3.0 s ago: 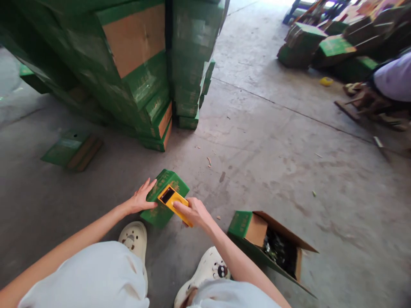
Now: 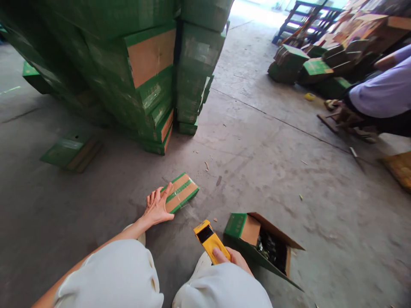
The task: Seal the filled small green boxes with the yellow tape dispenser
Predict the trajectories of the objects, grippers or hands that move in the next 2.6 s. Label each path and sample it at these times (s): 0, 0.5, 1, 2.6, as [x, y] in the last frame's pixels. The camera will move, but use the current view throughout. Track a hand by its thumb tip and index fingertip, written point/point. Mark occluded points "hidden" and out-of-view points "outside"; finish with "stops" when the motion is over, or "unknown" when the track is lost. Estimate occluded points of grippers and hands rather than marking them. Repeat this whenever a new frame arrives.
yellow tape dispenser: hidden [193, 220] [194, 219] [201, 211]
left hand: [170, 213]/[169, 184] [167, 212]/[172, 185] [164, 204]/[168, 178] unknown

